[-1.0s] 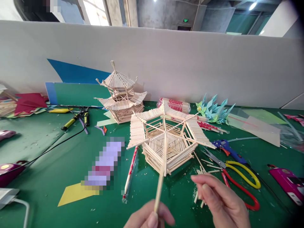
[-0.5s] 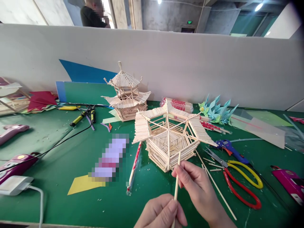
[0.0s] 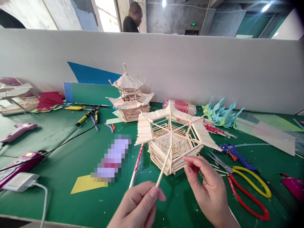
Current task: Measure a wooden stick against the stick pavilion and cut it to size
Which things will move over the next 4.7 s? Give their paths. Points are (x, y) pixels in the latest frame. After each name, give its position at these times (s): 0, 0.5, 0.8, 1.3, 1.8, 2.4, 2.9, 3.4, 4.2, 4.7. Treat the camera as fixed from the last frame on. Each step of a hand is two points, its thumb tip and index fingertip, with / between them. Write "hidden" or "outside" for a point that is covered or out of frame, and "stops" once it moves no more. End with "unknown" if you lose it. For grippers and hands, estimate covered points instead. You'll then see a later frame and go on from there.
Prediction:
long wooden stick: (159, 182) (128, 154) (127, 152) (126, 151) stops
left hand: (157, 184)/(164, 199) (128, 159)/(129, 152) (128, 155)/(129, 151) (130, 153)/(129, 150) (128, 151)/(129, 150) (127, 152)/(128, 150) (128, 151)/(128, 150) (130, 152)/(132, 148) stops
right hand: (188, 170)/(184, 160) (182, 157)/(177, 149) (167, 145)/(160, 139) (160, 141)/(154, 137) (159, 141)/(153, 139) stops

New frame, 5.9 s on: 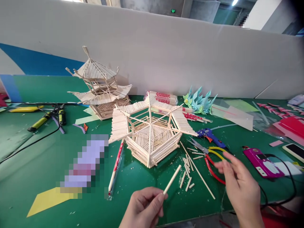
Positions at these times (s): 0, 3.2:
long wooden stick: (164, 193) (179, 203)
left hand: (167, 192)/(169, 203) (170, 207)/(177, 199)

